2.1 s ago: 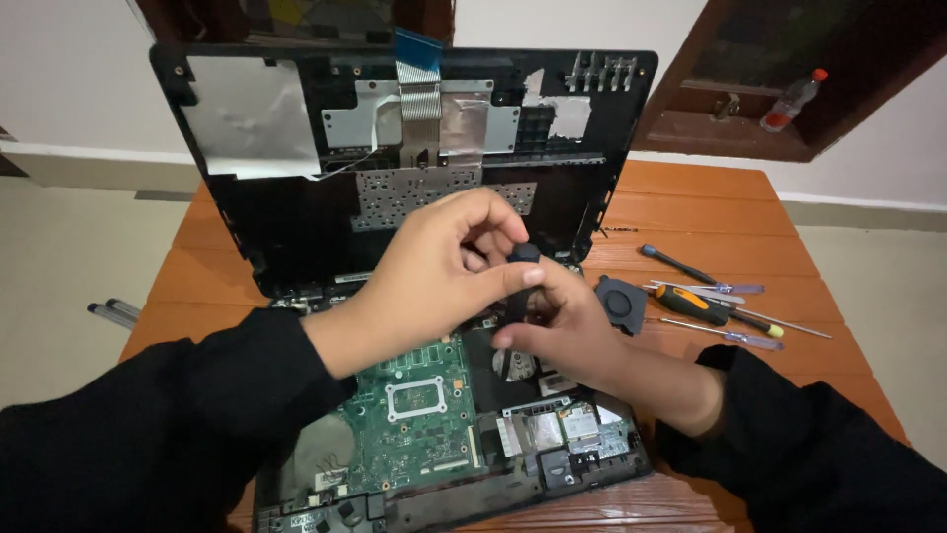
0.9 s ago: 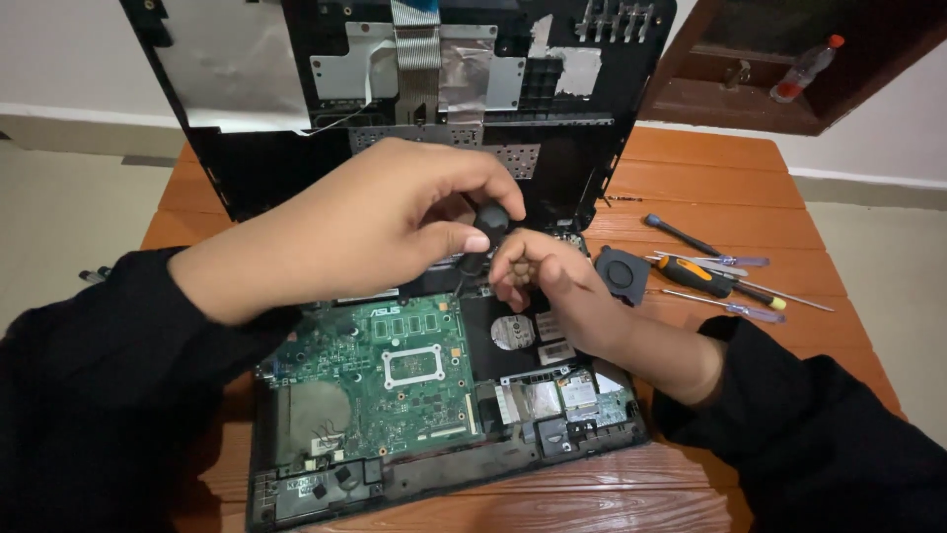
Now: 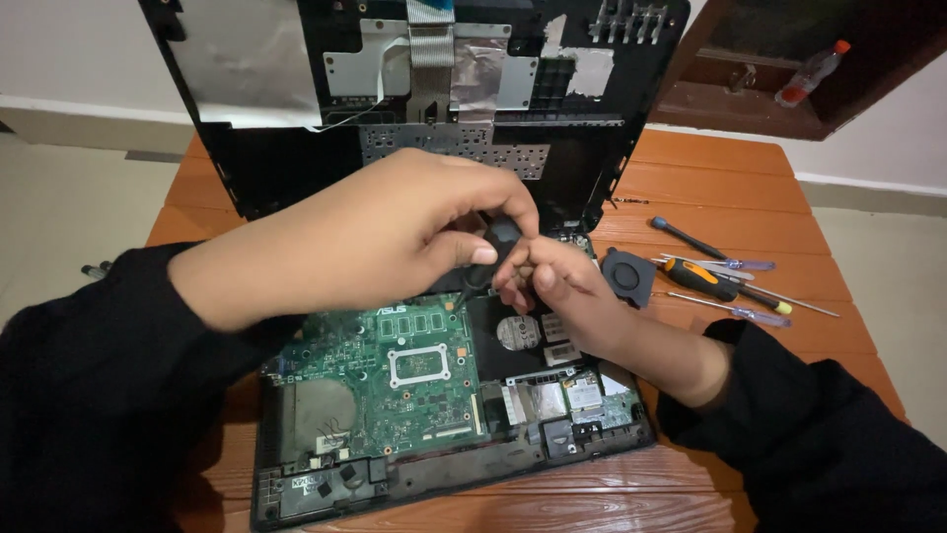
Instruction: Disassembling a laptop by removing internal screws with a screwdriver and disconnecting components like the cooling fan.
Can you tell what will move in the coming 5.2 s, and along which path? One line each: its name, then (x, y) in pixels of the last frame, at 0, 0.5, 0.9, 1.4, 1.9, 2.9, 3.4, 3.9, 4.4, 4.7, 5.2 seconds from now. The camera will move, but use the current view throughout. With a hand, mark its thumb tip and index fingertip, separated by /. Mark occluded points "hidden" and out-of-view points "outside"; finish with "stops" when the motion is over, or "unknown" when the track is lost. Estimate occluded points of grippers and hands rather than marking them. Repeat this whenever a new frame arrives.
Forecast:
black-handled screwdriver: (488, 258) (487, 259) (486, 262) (486, 245) (491, 250) (477, 242) (477, 235) (477, 228) (478, 220) (496, 234) (526, 257)
left hand: (483, 248)/(521, 243) (484, 247)/(527, 244) (474, 249)/(519, 264) (522, 263)/(538, 258) (475, 232)/(545, 222) (454, 210)/(524, 219) (489, 212)/(500, 186) (468, 225)/(534, 190) (517, 229)/(546, 189) (461, 232)/(576, 191) (528, 231)/(577, 133)
right hand: (541, 272)/(499, 285) (539, 273)/(497, 287) (537, 276)/(499, 284) (533, 277)/(512, 305) (532, 267)/(499, 285) (523, 276)/(499, 296) (523, 280)/(501, 299) (520, 279)/(501, 297) (511, 285)/(500, 292) (500, 292)/(496, 293) (498, 275)/(491, 260)

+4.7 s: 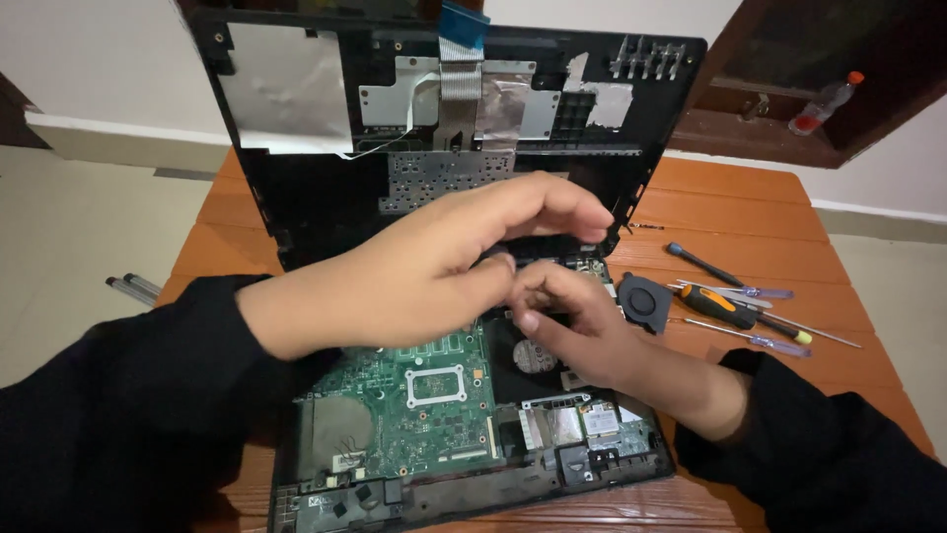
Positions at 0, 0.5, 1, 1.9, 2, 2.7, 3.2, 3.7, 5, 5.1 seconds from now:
black-handled screwdriver: (521, 261) (549, 283) (553, 265) (548, 266) (546, 266) (534, 278) (537, 260) (555, 285) (535, 263) (538, 267)
left hand: (487, 258)/(600, 222) (557, 262)/(603, 168) (514, 238)/(535, 233) (496, 217)/(526, 236) (496, 216)/(524, 236) (570, 252)/(586, 228) (543, 253)/(552, 250) (568, 276)/(580, 268) (503, 235)/(548, 242) (513, 256)/(551, 250)
right hand: (520, 316)/(516, 316) (519, 299)/(511, 284) (537, 284)/(529, 264) (524, 290)/(528, 268) (517, 290)/(528, 273) (500, 298)/(521, 293) (521, 280)/(523, 256) (523, 304)/(515, 279) (520, 290)/(525, 269) (512, 294)/(517, 251)

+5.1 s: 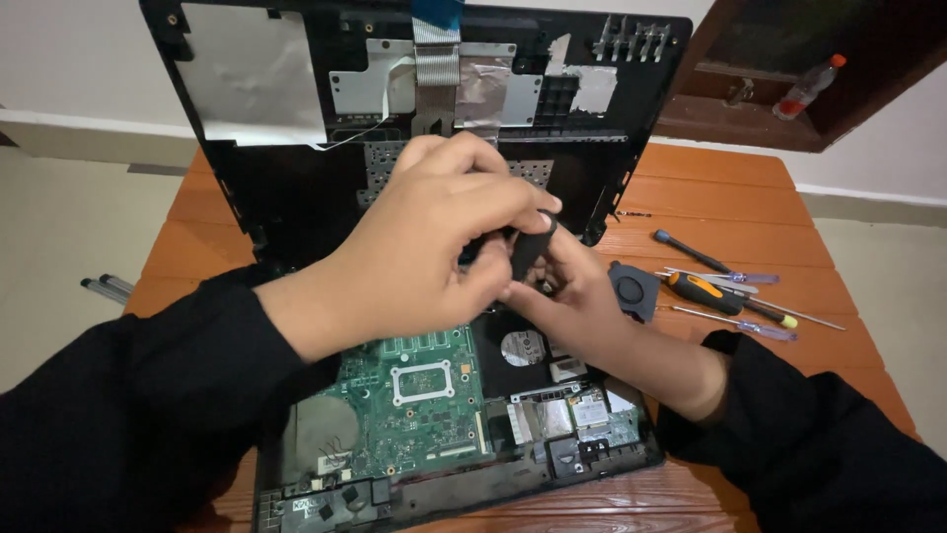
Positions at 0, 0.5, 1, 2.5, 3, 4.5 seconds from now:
black-handled screwdriver: (522, 258) (518, 258) (530, 262) (666, 223) (636, 248) (635, 241)
left hand: (496, 247)/(535, 240) (522, 241)/(514, 240) (551, 283)/(548, 259) (501, 400)/(512, 366) (499, 395)/(516, 366) (496, 390)/(513, 366)
right hand: (497, 286)/(501, 242) (527, 275)/(506, 245) (507, 284)/(514, 250) (645, 223)/(641, 214) (610, 249)/(605, 246) (609, 242)/(620, 227)

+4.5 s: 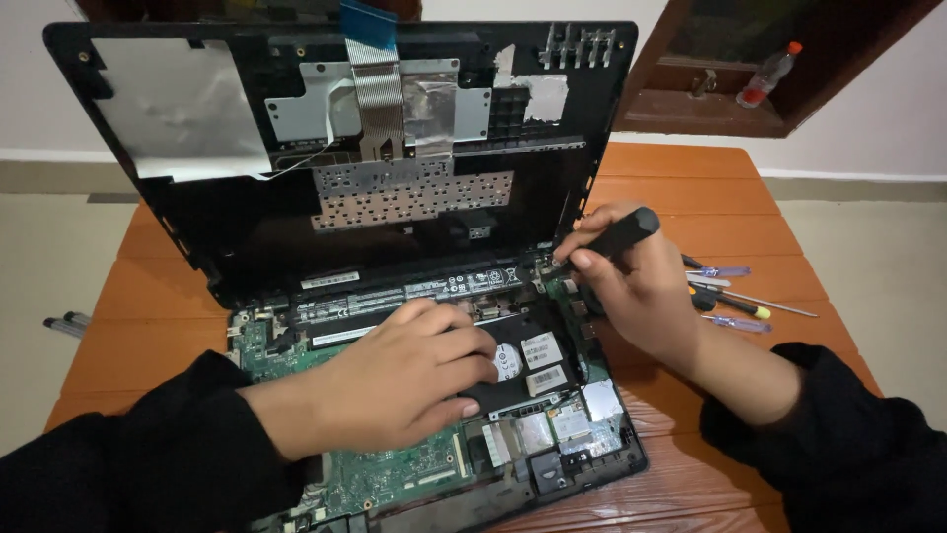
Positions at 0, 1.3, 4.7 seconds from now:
black-handled screwdriver: (604, 246) (600, 238) (513, 325)

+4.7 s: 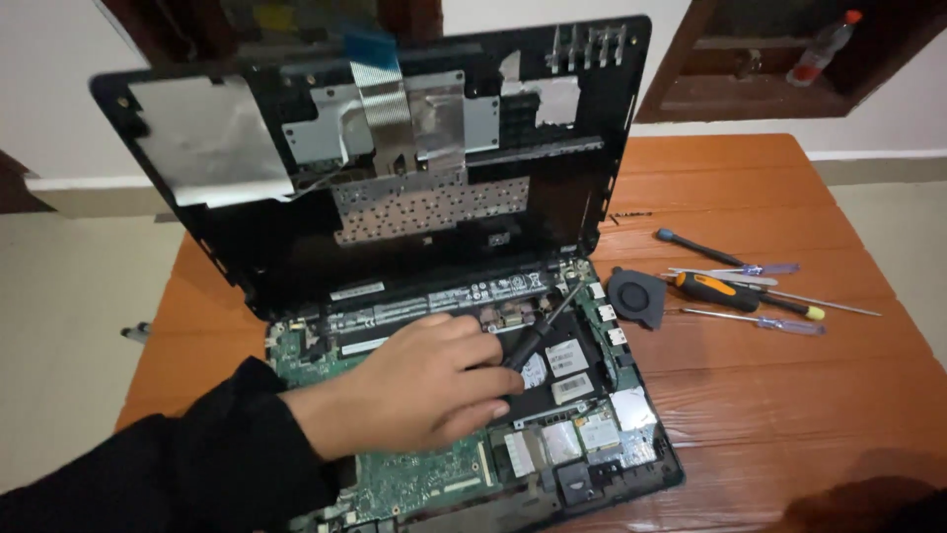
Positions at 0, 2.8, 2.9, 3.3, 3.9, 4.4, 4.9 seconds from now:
black-handled screwdriver: (536, 335) (536, 335) (536, 335) (536, 335) (569, 284) (601, 236) (614, 232)
left hand: (504, 407)/(517, 389) (505, 409)/(531, 378) (505, 409)/(530, 378) (505, 411)/(531, 379) (492, 390)/(505, 365) (499, 410)/(509, 380) (496, 404)/(505, 401)

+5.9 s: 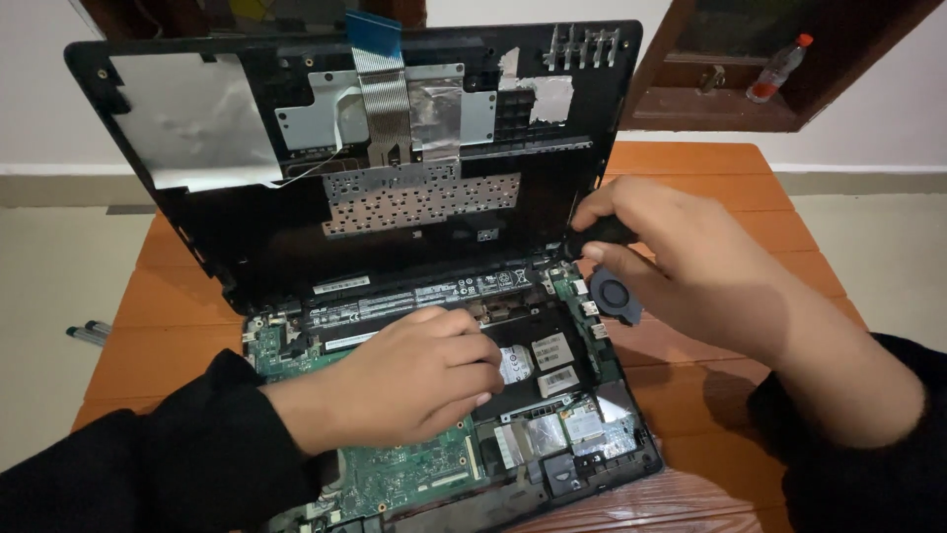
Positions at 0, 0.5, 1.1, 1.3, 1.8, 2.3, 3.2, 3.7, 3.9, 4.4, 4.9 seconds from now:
black-handled screwdriver: (595, 237) (593, 230) (590, 232) (599, 227) (603, 229) (599, 235) (596, 240) (605, 244) (612, 242) (586, 269) (640, 413)
left hand: (483, 395)/(494, 392) (485, 396)/(495, 390) (484, 395)/(495, 392) (484, 397)/(497, 391) (484, 395)/(495, 393) (485, 396)/(494, 393) (487, 394)/(493, 392) (488, 394)/(494, 392) (483, 392)/(491, 389) (484, 393)/(491, 391) (482, 392)/(521, 388)
right hand: (597, 249)/(582, 224) (596, 234)/(582, 215) (596, 235)/(582, 219) (598, 232)/(591, 212) (601, 236)/(594, 216) (600, 244)/(585, 226) (565, 266)/(641, 237) (617, 251)/(585, 214) (592, 261)/(618, 236) (555, 302)/(577, 260) (639, 458)/(623, 414)

